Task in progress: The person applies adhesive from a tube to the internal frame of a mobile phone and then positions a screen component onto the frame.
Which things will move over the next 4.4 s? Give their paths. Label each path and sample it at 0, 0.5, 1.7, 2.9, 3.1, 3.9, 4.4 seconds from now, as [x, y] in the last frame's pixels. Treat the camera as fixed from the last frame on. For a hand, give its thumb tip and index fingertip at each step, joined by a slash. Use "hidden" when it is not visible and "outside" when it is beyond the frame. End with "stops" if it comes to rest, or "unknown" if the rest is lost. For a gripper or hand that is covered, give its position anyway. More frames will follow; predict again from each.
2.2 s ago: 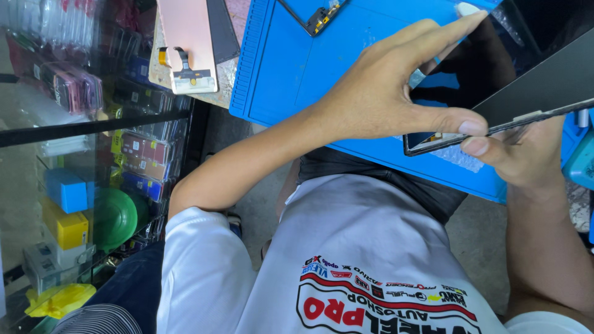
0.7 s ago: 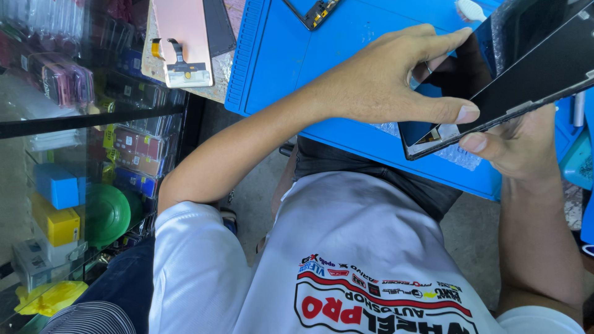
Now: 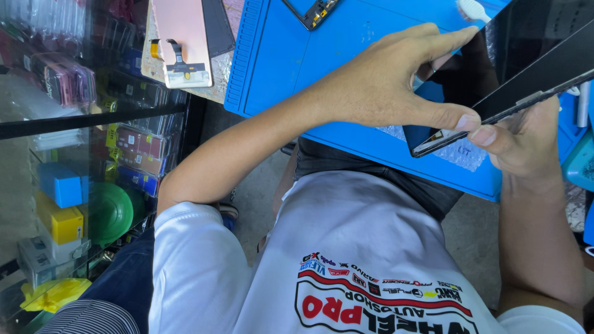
opened phone frame with circuit board: [529, 88] [529, 88] [529, 91] [579, 81] outside [530, 35] [512, 45]
black phone screen panel: [506, 56] [507, 58] [506, 60] [569, 63] outside [530, 35] [512, 45]
left hand: [463, 128]/[474, 27] [467, 131]/[476, 29] [471, 135]/[484, 25] [491, 144]/[513, 68] [504, 120]/[517, 73] [523, 48]/[488, 65] [511, 40]/[477, 54]
right hand: [476, 131]/[492, 73] [484, 128]/[486, 75] [490, 122]/[491, 81] [528, 122]/[542, 32] outside/[576, 25] outside/[533, 97] [533, 70]/[512, 87]

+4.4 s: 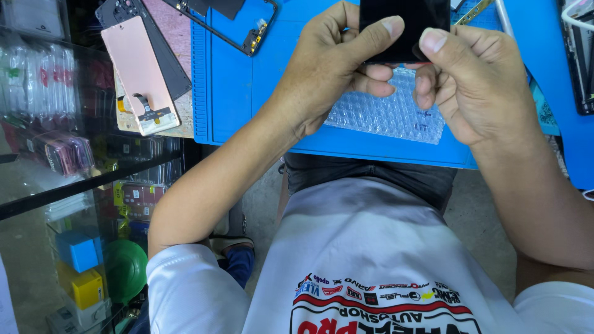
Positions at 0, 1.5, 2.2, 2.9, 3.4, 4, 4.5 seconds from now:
opened phone frame with circuit board: [405, 23] [407, 108] [404, 109] [388, 37] [391, 100] [392, 111] [393, 119]
left hand: [392, 22]/[376, 40] [343, 121]/[348, 99] [341, 119]/[349, 99] [387, 94]/[383, 72] [361, 108]/[370, 70] [412, 84]/[416, 66] [410, 92]/[419, 64]
right hand: [435, 39]/[425, 59] [467, 117]/[460, 90] [459, 113]/[451, 86] [470, 83]/[479, 62] [475, 117]/[485, 98] [425, 124]/[427, 101] [418, 129]/[421, 106]

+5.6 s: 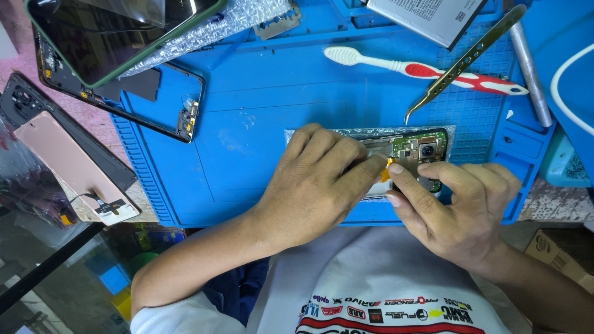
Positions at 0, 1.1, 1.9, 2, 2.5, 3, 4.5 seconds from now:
silver Tecno phone battery: [429, 14] [429, 14] hidden hidden hidden hidden [343, 23]
left hand: [373, 185]/[381, 159] [374, 180]/[377, 158] [331, 219]/[326, 179] [331, 225]/[328, 178] [343, 238]/[355, 172] [352, 245]/[375, 171] [344, 67]/outside
right hand: [392, 200]/[395, 172] [390, 196]/[396, 170] [405, 196]/[403, 168] [407, 198]/[404, 168] [399, 205]/[400, 169] [397, 211]/[394, 172] outside

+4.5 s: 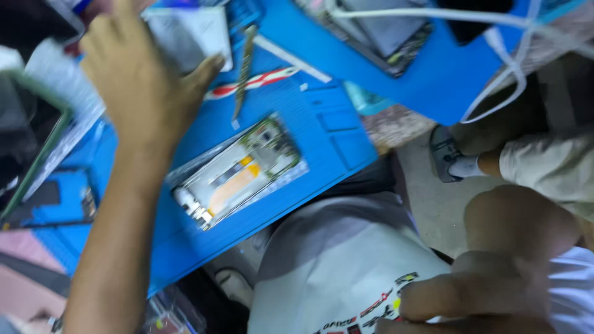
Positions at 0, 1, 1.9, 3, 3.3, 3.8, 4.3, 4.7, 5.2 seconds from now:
silver Tecno phone battery: [190, 39] [149, 160] [226, 151] [225, 148] [238, 143] [249, 146] [230, 140] stops
left hand: [208, 67]/[129, 1] [189, 169]/[129, 144] [222, 183]/[221, 147] [248, 200]/[214, 156] [263, 180]/[231, 115] [265, 176]/[235, 110] [253, 187]/[238, 145] [232, 177]/[237, 148] [232, 180]/[228, 142]
right hand: outside [196, 194]/[149, 152] [290, 148]/[275, 125] [293, 149]/[279, 130] [290, 149]/[276, 130] [292, 149]/[277, 128] [295, 142]/[273, 141] [291, 147]/[270, 146] [288, 152]/[269, 152]

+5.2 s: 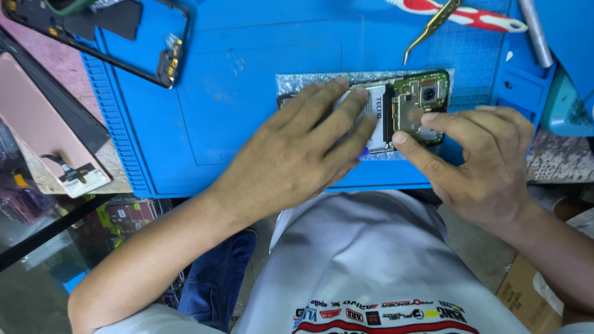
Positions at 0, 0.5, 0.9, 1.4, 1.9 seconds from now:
silver Tecno phone battery: [366, 117] [369, 124] [368, 120] [377, 111] [377, 111]
left hand: [347, 160]/[374, 117] [350, 167]/[386, 136] [361, 166]/[394, 133] [385, 153]/[395, 121] [385, 155]/[396, 120]
right hand: [411, 152]/[396, 144] [413, 154]/[403, 149] [413, 154]/[406, 148] [413, 148]/[410, 142] [411, 147]/[404, 136]

